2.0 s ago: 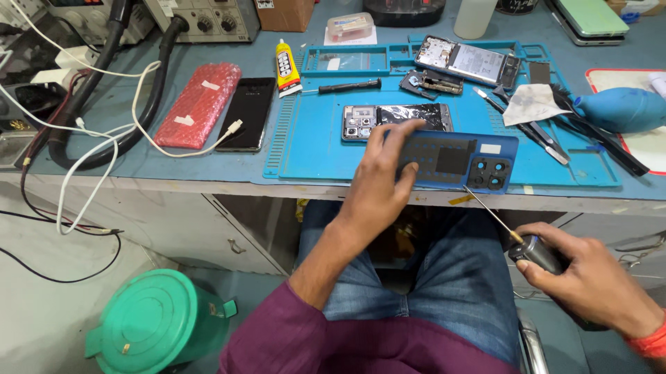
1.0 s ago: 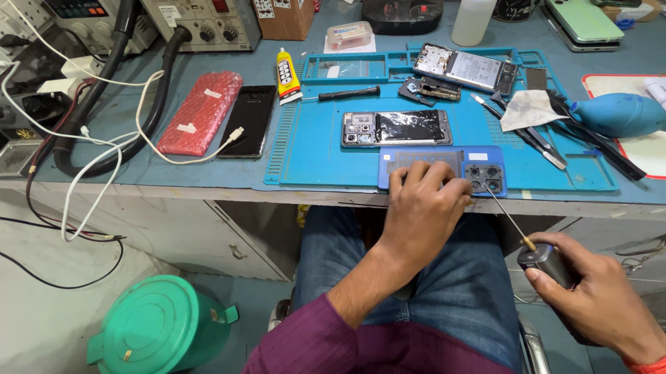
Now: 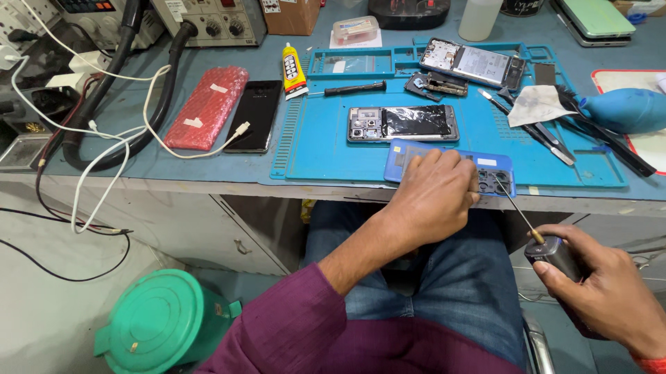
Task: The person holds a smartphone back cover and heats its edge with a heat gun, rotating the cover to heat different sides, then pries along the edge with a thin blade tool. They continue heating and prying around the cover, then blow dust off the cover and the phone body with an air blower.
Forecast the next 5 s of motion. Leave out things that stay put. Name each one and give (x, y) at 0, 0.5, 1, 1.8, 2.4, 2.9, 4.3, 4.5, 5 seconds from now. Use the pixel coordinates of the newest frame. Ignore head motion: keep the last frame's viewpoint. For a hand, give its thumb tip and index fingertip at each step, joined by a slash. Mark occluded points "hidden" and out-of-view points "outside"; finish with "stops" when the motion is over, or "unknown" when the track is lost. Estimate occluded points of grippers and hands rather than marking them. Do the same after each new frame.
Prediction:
black electric tool with thin metal rod: (558, 264) (559, 266) (558, 266) (552, 261) (531, 234) (532, 232) (535, 229) (542, 225) (535, 206)
left hand: (474, 197)/(468, 191) (471, 197)/(464, 191) (463, 208)/(465, 199) (471, 206)/(465, 191) (467, 210)/(459, 200) (461, 207)/(453, 196) (458, 203)/(463, 199) (454, 201)/(468, 199) (462, 199)/(468, 199)
right hand: (540, 268)/(540, 235) (540, 269)/(540, 234) (541, 272)/(540, 239) (534, 262)/(537, 232) (515, 213)/(510, 193) (516, 210)/(509, 192) (516, 205)/(510, 188) (524, 195)/(520, 179) (509, 175)/(507, 185)

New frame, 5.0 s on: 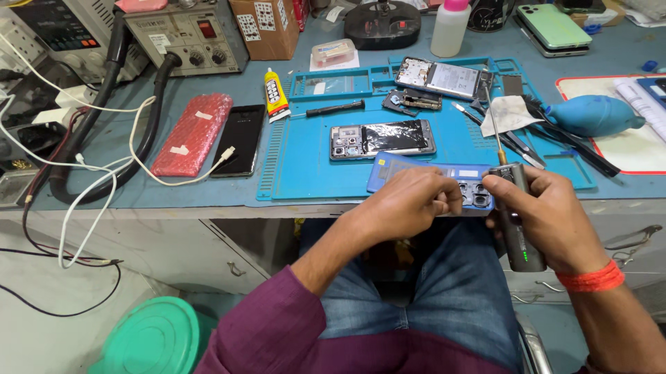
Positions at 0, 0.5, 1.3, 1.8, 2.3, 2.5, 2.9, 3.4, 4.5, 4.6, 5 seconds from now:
left hand: (447, 207)/(452, 207) (444, 207)/(447, 208) (419, 199)/(430, 194) (426, 226)/(435, 211) (435, 212)/(436, 205) (434, 211)/(429, 203) (435, 217)/(433, 200) (422, 211)/(417, 198) (425, 218)/(441, 218) (421, 221)/(434, 223) (420, 220)/(444, 223)

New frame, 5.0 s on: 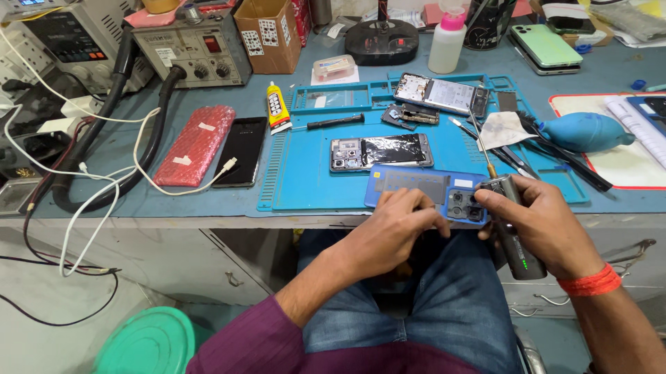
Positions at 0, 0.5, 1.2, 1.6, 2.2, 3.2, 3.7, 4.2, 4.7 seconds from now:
left hand: (418, 232)/(442, 235) (433, 260)/(447, 255) (427, 255)/(446, 242) (443, 227)/(455, 217) (440, 221)/(444, 214) (447, 228)/(444, 213) (436, 226)/(433, 219) (441, 228)/(435, 215) (449, 231)/(440, 216)

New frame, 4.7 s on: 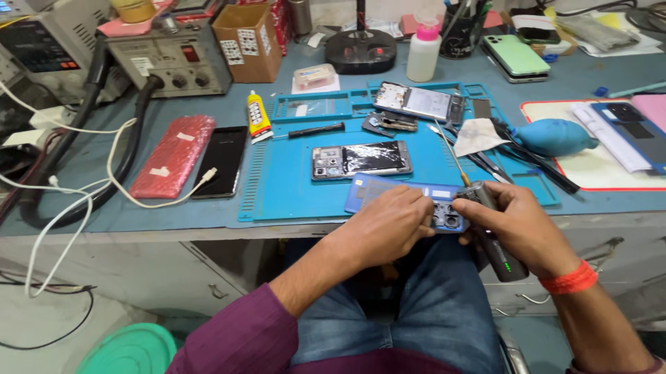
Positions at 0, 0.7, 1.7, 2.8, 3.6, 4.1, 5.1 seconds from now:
blue phone back cover: (407, 203) (407, 202) (407, 206) (405, 204) (402, 215) (424, 270) (410, 204)
black electric tool with thin metal rod: (490, 223) (492, 223) (491, 223) (490, 222) (494, 256) (484, 241) (505, 292)
left hand: (431, 235)/(422, 221) (422, 238)/(424, 216) (436, 234)/(424, 225) (429, 258)/(428, 252) (394, 227)/(399, 233) (418, 273)/(426, 263) (411, 189)/(411, 165)
right hand: (458, 204)/(459, 209) (459, 202)/(461, 210) (458, 203)/(457, 207) (457, 202)/(456, 208) (471, 249)/(464, 230) (454, 244)/(464, 220) (486, 300)/(495, 269)

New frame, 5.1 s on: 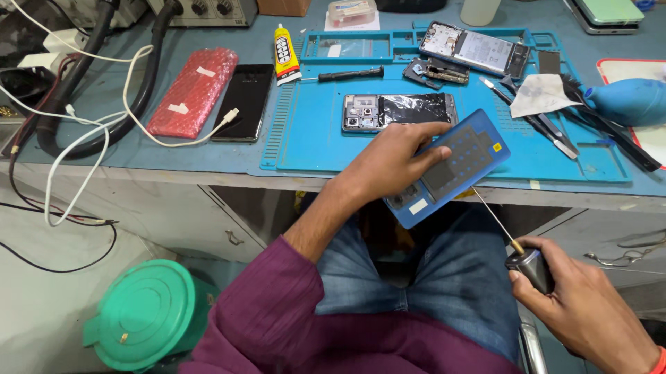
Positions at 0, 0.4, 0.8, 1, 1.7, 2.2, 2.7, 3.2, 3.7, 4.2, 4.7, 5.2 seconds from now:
blue phone back cover: (444, 168) (443, 167) (444, 167) (443, 167) (429, 192) (422, 202) (414, 191) (433, 158) stops
black electric tool with thin metal rod: (532, 270) (534, 264) (538, 264) (540, 262) (568, 267) (548, 258) (557, 260) (557, 260) (558, 261) (563, 268) (562, 274) (571, 272)
left hand: (448, 152)/(451, 125) (448, 149)/(451, 124) (451, 147)/(451, 123) (450, 147)/(452, 119) (430, 175)/(454, 145) (434, 190)/(458, 166) (429, 178)/(448, 158) (450, 148)/(461, 157) (447, 147)/(459, 159) stops
right hand: (510, 276)/(524, 246) (509, 269)/(528, 240) (514, 270)/(532, 235) (516, 267)/(533, 233) (543, 272)/(560, 242) (525, 261)/(541, 230) (528, 265)/(547, 235) (530, 267)/(547, 230) (530, 267)/(547, 231) (535, 273)/(552, 240) (535, 279)/(549, 246) (546, 278)/(559, 243)

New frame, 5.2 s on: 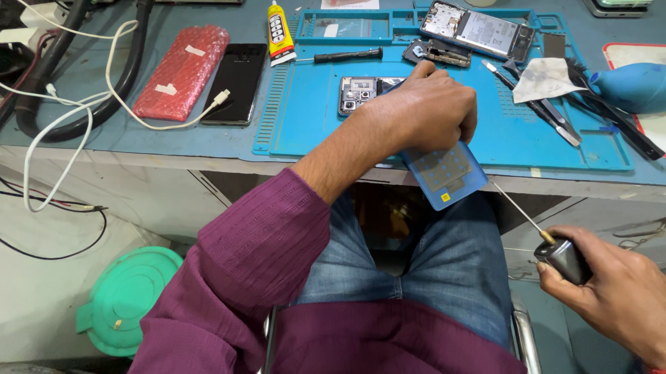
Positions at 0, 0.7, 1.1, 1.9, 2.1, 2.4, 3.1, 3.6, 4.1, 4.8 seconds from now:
left hand: (444, 132)/(458, 145) (445, 132)/(459, 146) (443, 131)/(458, 143) (443, 135)/(456, 144) (439, 132)/(459, 142) (456, 151)/(463, 147) (453, 214)/(465, 183) stops

